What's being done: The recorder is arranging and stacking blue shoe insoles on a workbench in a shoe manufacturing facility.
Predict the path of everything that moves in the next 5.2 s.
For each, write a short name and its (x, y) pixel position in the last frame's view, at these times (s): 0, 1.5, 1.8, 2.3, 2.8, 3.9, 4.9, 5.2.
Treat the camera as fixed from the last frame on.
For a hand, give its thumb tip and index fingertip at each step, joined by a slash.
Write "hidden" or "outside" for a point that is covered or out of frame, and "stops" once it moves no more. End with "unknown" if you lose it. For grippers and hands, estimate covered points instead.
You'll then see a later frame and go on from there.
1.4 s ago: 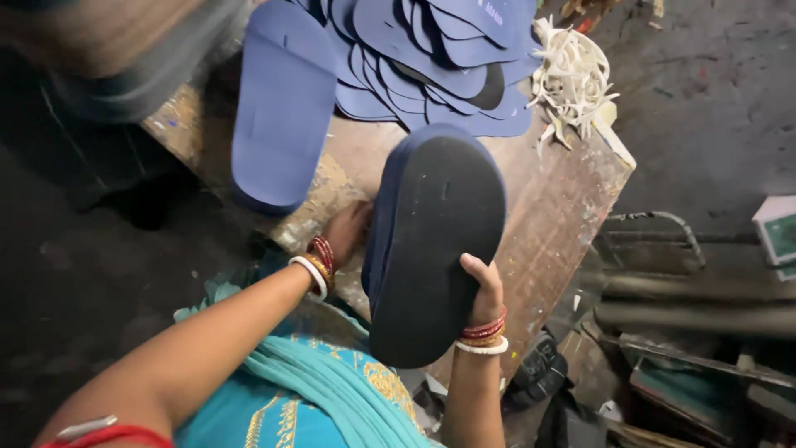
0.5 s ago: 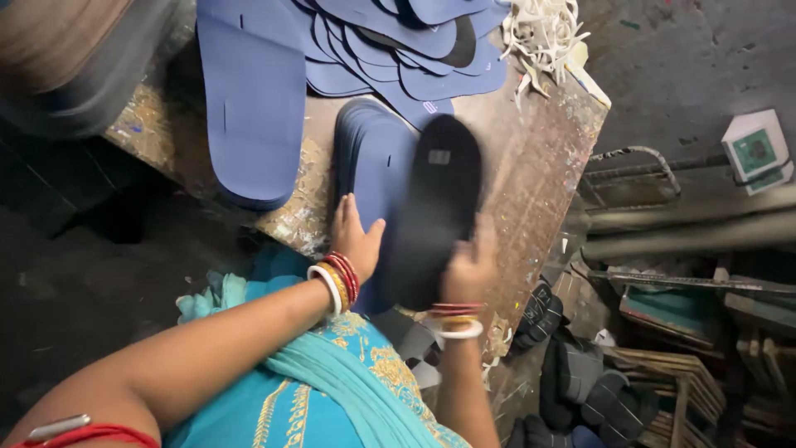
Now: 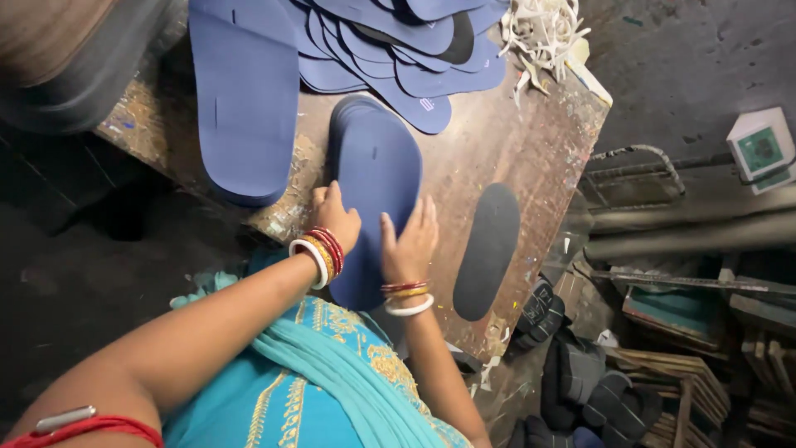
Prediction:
stack of blue and black insoles: (373, 199) (373, 199) (376, 206) (372, 219) stops
blue insole: (377, 209) (447, 220) (451, 226) (451, 226) (451, 226) hidden hidden hidden
black insole: hidden (376, 211) (389, 211) (384, 221) (484, 257) hidden hidden hidden
black insole: hidden hidden hidden hidden hidden hidden (487, 215) (500, 247)
left hand: (353, 208)/(334, 183) (359, 206)/(334, 188) (384, 199)/(365, 189) (375, 229)/(380, 212) (371, 223)/(376, 214) stops
right hand: (394, 220)/(424, 200) (437, 226)/(455, 214) (414, 231)/(415, 213) (404, 232)/(429, 212) (487, 266)/(511, 268) (498, 244)/(530, 235) (510, 242)/(518, 229) (445, 232)/(461, 223)

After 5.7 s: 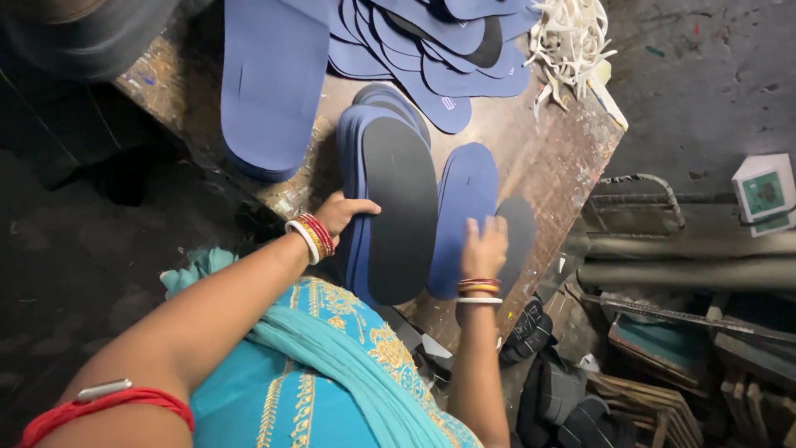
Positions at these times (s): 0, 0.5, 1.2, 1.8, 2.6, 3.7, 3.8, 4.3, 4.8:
stack of blue and black insoles: (388, 202) (385, 201) (388, 203) (386, 204) (371, 206) (384, 205) stops
black insole: (400, 209) (527, 254) (513, 257) hidden hidden hidden hidden hidden hidden
blue insole: hidden (396, 211) (465, 222) (461, 223) hidden hidden hidden hidden hidden
black insole: hidden hidden (405, 211) (502, 261) (498, 265) hidden hidden hidden hidden
black insole: hidden hidden hidden hidden (408, 208) (505, 270) stops
blue insole: hidden hidden hidden hidden hidden (399, 212) (394, 209) (455, 237) (401, 223)
right hand: (471, 224)/(484, 216) (545, 262)/(560, 253) (492, 222)/(507, 209) (502, 249)/(524, 246) (446, 226)/(456, 217) (420, 222)/(440, 212) (419, 225)/(444, 206) (485, 230)/(501, 207) (433, 228)/(444, 214)

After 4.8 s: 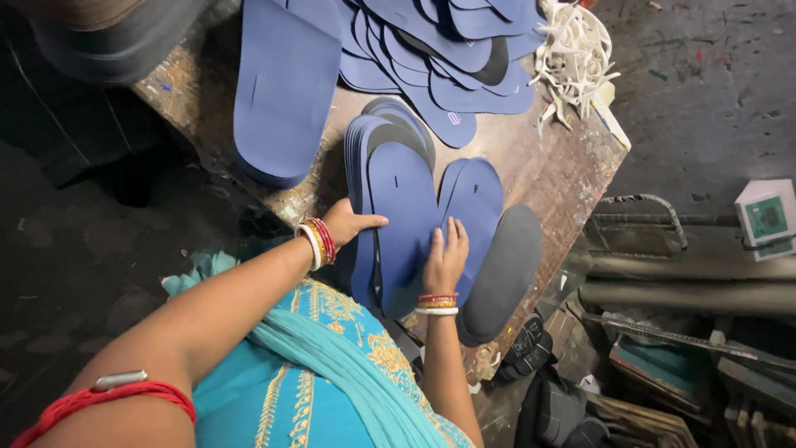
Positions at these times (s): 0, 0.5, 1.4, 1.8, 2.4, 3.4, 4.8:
blue insole: (405, 228) (522, 264) hidden hidden hidden hidden hidden
black insole: (402, 221) (402, 228) (426, 218) (501, 272) (513, 265) hidden hidden
blue insole: hidden hidden (376, 213) (393, 214) (463, 230) (469, 226) hidden
black insole: hidden hidden hidden hidden (400, 213) (502, 271) hidden
left hand: (384, 219)/(385, 205) (380, 218)/(382, 208) (380, 216)/(381, 206) stops
right hand: (437, 233)/(448, 220) (540, 279)/(558, 261) (467, 227)/(469, 227) (522, 263)/(544, 266) (489, 228)/(507, 216) (420, 213)/(437, 197) (476, 230)/(484, 217)

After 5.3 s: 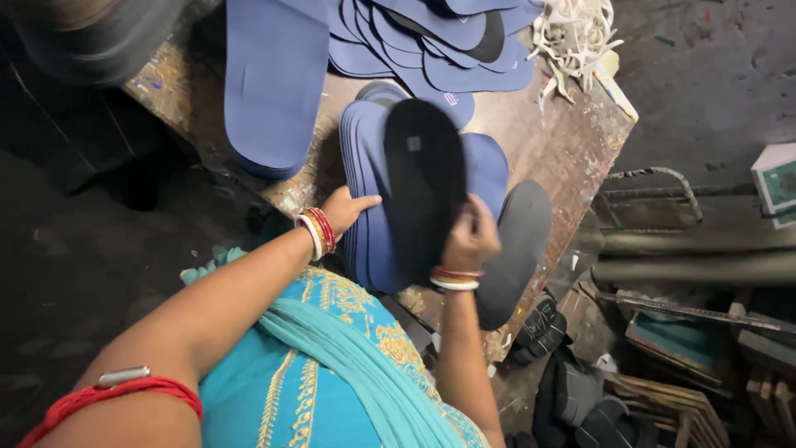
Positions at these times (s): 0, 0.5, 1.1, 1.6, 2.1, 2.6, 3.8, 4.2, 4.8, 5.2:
stack of blue and black insoles: (372, 197) (388, 195) (390, 194) (413, 204) (419, 202) (399, 192) (385, 197) (392, 199) (423, 204) (411, 202)
black insole: (424, 193) (513, 250) (513, 250) hidden hidden hidden hidden hidden hidden hidden
blue insole: (377, 199) (397, 203) (478, 195) (478, 195) (478, 195) (478, 195) hidden hidden hidden hidden
black insole: hidden hidden (400, 198) (511, 250) (515, 246) (515, 246) hidden hidden hidden hidden
blue insole: hidden hidden hidden (423, 205) (428, 204) (411, 194) (460, 195) (492, 189) hidden hidden
black insole: hidden hidden hidden hidden hidden hidden (398, 191) (442, 197) (512, 242) (512, 242)
left hand: (376, 198)/(378, 194) (378, 200)/(377, 191) (376, 201)/(381, 191) (405, 204)/(415, 207) (408, 200)/(417, 201) (393, 191)/(403, 189) (395, 190)/(405, 188) (401, 198)/(410, 196) (413, 209)/(422, 210) (400, 198)/(412, 200)
right hand: (471, 208)/(476, 197) (449, 210)/(467, 200) (442, 207)/(459, 201) (533, 250)/(552, 249) (459, 208)/(475, 188) (447, 205)/(465, 181) (493, 212)/(505, 193) (479, 213)/(486, 214) (446, 218)/(466, 201) (469, 213)/(481, 201)

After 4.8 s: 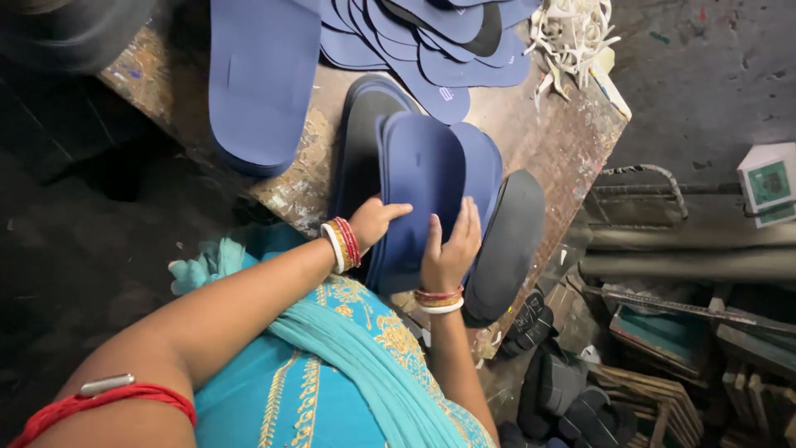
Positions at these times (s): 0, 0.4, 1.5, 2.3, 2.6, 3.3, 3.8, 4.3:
stack of blue and black insoles: (417, 203) (404, 200) (404, 204) (380, 178) (380, 178) (397, 197) (415, 206) (416, 219)
black insole: hidden hidden hidden (381, 184) (381, 184) (403, 206) (419, 208) (510, 250)
left hand: (406, 207)/(415, 209) (393, 197)/(406, 199) (389, 190)/(400, 188) (397, 198)/(397, 193) (348, 180)/(334, 163) (397, 206)/(405, 199) (412, 204)/(420, 196) (406, 205)/(416, 205)
right hand: (440, 217)/(460, 200) (463, 213)/(475, 200) (462, 214)/(472, 205) (487, 221)/(503, 204) (436, 212)/(451, 195) (427, 231)/(433, 215) (449, 223)/(473, 206) (522, 246)/(546, 242)

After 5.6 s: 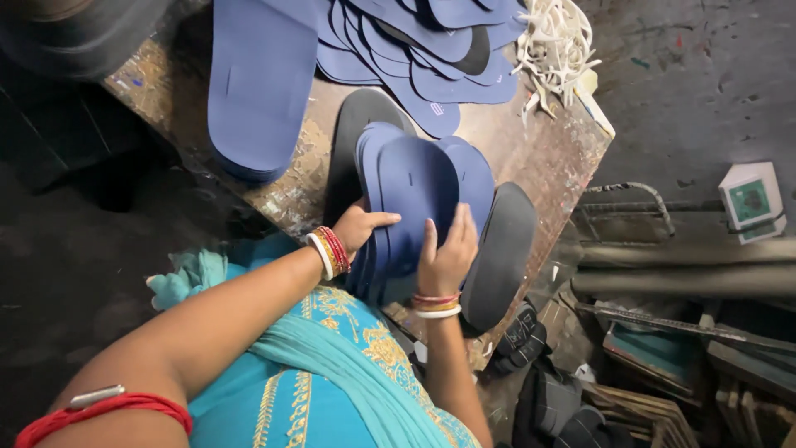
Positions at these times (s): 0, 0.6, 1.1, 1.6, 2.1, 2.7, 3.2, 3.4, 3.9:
stack of blue and black insoles: (403, 214) (358, 202) (389, 212) (393, 212) (382, 204) (406, 214) (383, 206) (384, 204) (407, 208)
blue insole: (417, 214) (427, 208) (452, 204) (452, 204) hidden hidden hidden hidden hidden
black insole: hidden (374, 203) (482, 225) (497, 259) (497, 259) hidden hidden hidden hidden
blue insole: hidden hidden (397, 211) (409, 210) (464, 203) hidden hidden hidden hidden
black insole: hidden hidden hidden hidden (406, 211) (502, 254) (502, 254) hidden hidden
blue insole: hidden hidden hidden hidden hidden (421, 217) (454, 212) (454, 212) hidden
black insole: hidden hidden hidden hidden hidden hidden (405, 210) (497, 228) (502, 259)
blue insole: hidden hidden hidden hidden hidden hidden hidden (389, 201) (421, 207)
left hand: (394, 217)/(400, 209) (364, 197)/(371, 193) (384, 211)/(392, 204) (387, 210)/(395, 201) (375, 204)/(381, 189) (393, 216)/(399, 204) (378, 207)/(384, 192) (372, 199)/(382, 196) (395, 208)/(402, 198)
right hand: (441, 225)/(458, 211) (478, 225)/(487, 206) (524, 246)/(524, 242) (444, 227)/(456, 211) (454, 223)/(457, 221) (441, 229)/(460, 213) (452, 226)/(453, 223) (532, 243)/(527, 246) (446, 222)/(466, 209)

